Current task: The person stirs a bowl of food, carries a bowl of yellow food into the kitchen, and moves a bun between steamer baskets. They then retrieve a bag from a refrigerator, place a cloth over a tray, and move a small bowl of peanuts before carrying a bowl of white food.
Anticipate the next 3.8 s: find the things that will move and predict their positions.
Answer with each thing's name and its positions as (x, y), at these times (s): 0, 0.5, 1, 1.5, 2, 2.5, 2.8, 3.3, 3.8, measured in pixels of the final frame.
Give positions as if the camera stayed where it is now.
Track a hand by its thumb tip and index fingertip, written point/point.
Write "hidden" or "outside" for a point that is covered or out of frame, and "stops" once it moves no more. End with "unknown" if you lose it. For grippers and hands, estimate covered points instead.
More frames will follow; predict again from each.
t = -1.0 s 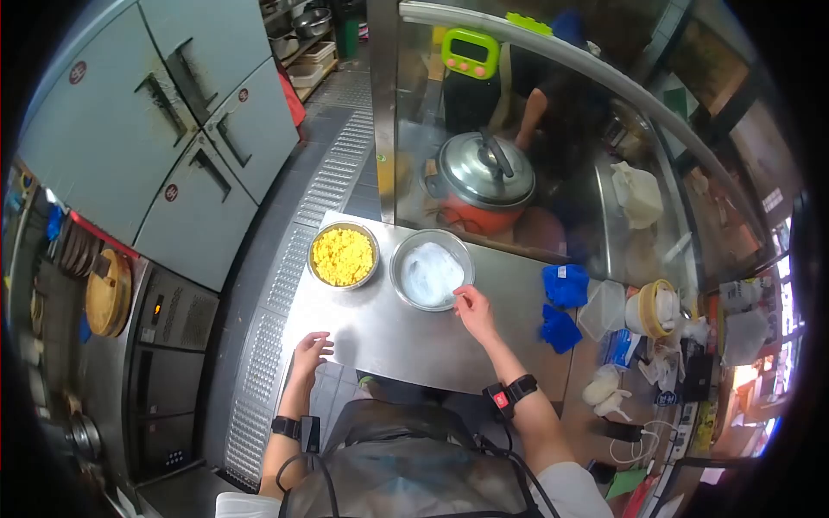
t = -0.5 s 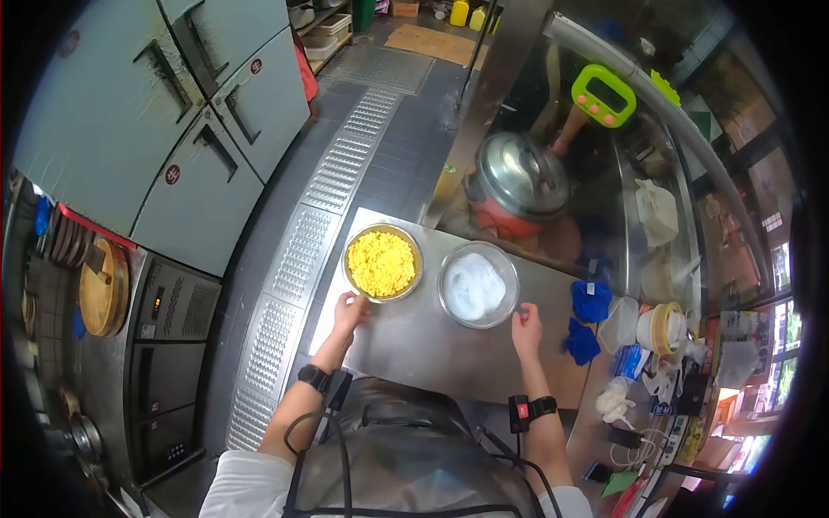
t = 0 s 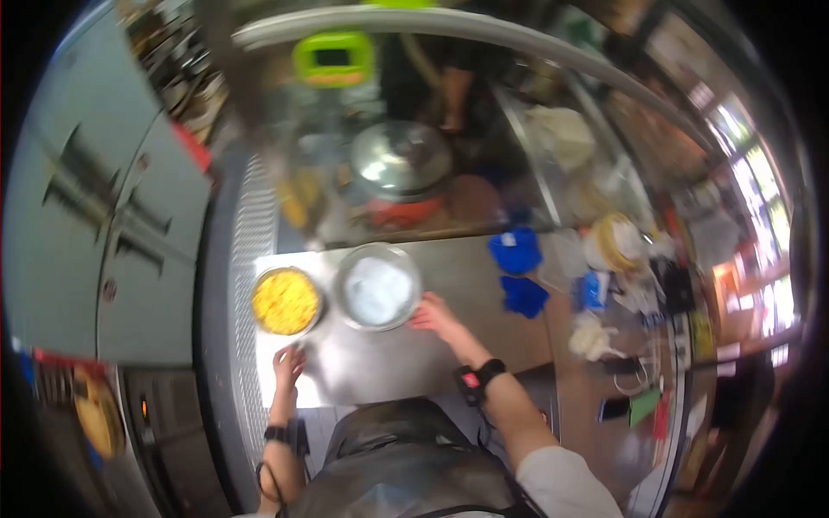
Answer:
metal bowl with white cloth: (378, 286) (378, 295) (407, 340) (366, 387) (313, 396) (259, 351) (206, 250) (207, 133) (229, 65)
left hand: (290, 348)/(291, 348) (301, 391)/(299, 388) (257, 397)/(258, 393) (169, 419)/(171, 418) (141, 347)/(144, 347) (165, 255)/(168, 256) (170, 202)/(174, 204) (177, 136)/(179, 137) (199, 80)/(201, 81)
right hand: (413, 302)/(413, 300) (404, 318)/(402, 315) (433, 360)/(434, 351) (382, 418)/(386, 408) (328, 429)/(334, 424) (260, 396)/(278, 397) (201, 288)/(214, 290) (212, 141)/(215, 143) (236, 63)/(239, 65)

